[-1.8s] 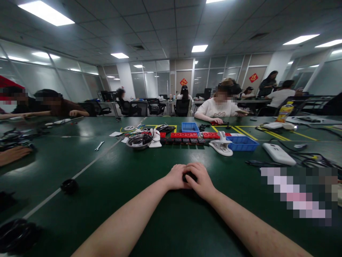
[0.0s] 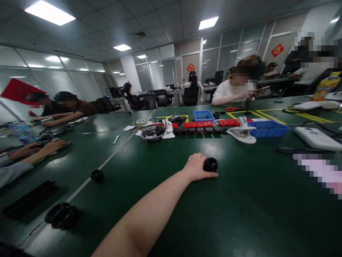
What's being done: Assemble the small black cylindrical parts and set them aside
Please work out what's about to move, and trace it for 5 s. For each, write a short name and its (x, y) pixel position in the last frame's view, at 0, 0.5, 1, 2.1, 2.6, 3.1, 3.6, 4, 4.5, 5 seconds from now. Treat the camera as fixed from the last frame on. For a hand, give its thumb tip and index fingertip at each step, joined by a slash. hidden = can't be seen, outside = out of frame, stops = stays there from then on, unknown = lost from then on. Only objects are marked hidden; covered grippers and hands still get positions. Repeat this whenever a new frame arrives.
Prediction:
black cylindrical ring: (211, 163) (211, 163) (211, 164) (217, 168) (216, 166) (210, 169) (216, 166) (216, 163) (210, 169) (218, 165)
left hand: (218, 177)/(208, 164) (219, 178)/(209, 164) (220, 179)/(208, 163) (222, 184)/(215, 162) (222, 180)/(213, 167) (214, 181)/(214, 169) (223, 186)/(212, 165) (219, 174)/(209, 165) (217, 182)/(215, 173) (223, 179)/(213, 168)

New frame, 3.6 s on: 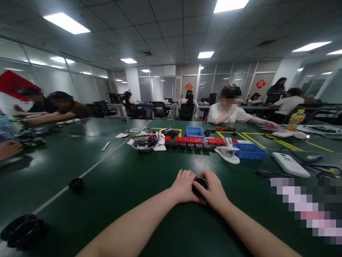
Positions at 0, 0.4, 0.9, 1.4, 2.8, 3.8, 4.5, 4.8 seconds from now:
left hand: (206, 204)/(197, 181) (204, 192)/(195, 181) (201, 200)/(200, 190) (207, 197)/(199, 185) (206, 199)/(199, 184) (205, 205)/(205, 180) (203, 200)/(201, 186) (203, 202)/(202, 185)
right hand: (195, 182)/(200, 179) (198, 179)/(199, 176) (199, 187)/(194, 188) (196, 181)/(201, 176) (197, 180)/(201, 180) (195, 186)/(194, 178) (201, 185)/(197, 185) (201, 188)/(195, 187)

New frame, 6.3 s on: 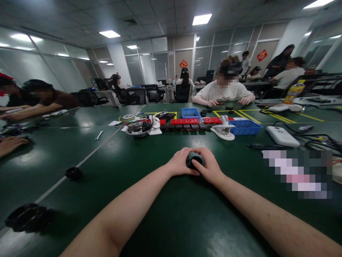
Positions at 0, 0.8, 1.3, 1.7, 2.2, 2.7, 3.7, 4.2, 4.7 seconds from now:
black cylindrical ring: (196, 160) (195, 161) (195, 165) (195, 164) (193, 166) (196, 165) (189, 166) (194, 166) (193, 170)
black cylindrical base: (191, 163) (191, 164) (192, 169) (192, 170) (191, 169) (192, 170) (187, 169) (192, 172) (191, 176)
left hand: (199, 175)/(197, 151) (196, 170)/(194, 161) (199, 179)/(197, 158) (202, 178)/(193, 161) (197, 177)/(194, 162) (200, 181)/(196, 160) (196, 177)/(195, 166) (199, 181)/(196, 159) unknown
right hand: (193, 160)/(191, 153) (192, 162)/(191, 157) (194, 163)/(189, 156) (192, 164)/(195, 157) (196, 167)/(189, 164) (191, 165)/(193, 153) (195, 171)/(187, 171) unknown

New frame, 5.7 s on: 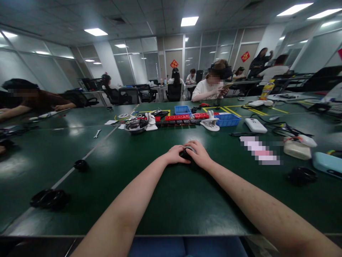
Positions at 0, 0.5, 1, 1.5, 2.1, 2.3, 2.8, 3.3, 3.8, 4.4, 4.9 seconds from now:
right hand: (187, 149)/(184, 147) (184, 151)/(188, 148) (187, 152)/(182, 152) (185, 151)/(187, 148) (191, 153)/(186, 155) (190, 151)/(186, 147) (185, 151)/(188, 149) (189, 154)/(185, 154) (184, 153)/(186, 146) (185, 154)/(185, 151) (189, 154)/(184, 156)

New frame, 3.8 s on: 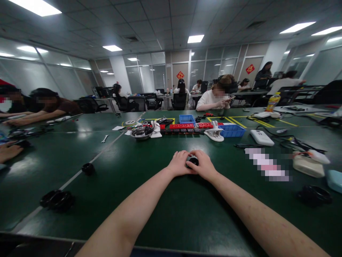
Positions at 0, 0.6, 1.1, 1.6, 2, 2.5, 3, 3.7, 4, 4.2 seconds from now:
left hand: (196, 173)/(192, 157) (194, 172)/(192, 163) (193, 173)/(193, 165) (197, 172)/(190, 161) (196, 172)/(192, 163) (194, 175)/(193, 165) (199, 175)/(191, 163) (194, 174)/(193, 164) stops
right hand: (188, 162)/(190, 155) (188, 163)/(188, 160) (193, 164)/(187, 165) (188, 161)/(192, 155) (191, 162)/(190, 160) (192, 165)/(188, 165) (189, 160)/(194, 156) (194, 162)/(188, 162) (189, 166)/(190, 160) (192, 159)/(190, 155)

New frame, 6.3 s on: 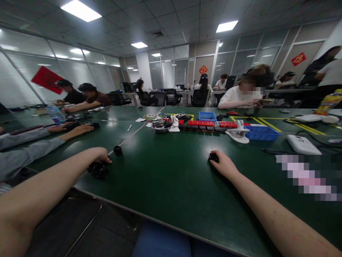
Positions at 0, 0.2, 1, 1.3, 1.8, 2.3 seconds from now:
black cylindrical ring: (213, 158) (212, 157) (203, 159) (201, 159) (189, 166) (163, 164)
left hand: (116, 156)/(109, 157) (113, 155)/(107, 156) (200, 149)/(212, 162) (200, 156)/(202, 158) (194, 172)/(194, 163) (165, 170)/(167, 160)
right hand: (212, 160)/(211, 153) (212, 160)/(210, 153) (200, 163)/(202, 153) (201, 163)/(201, 150) (204, 158)/(202, 153) (204, 160)/(202, 157)

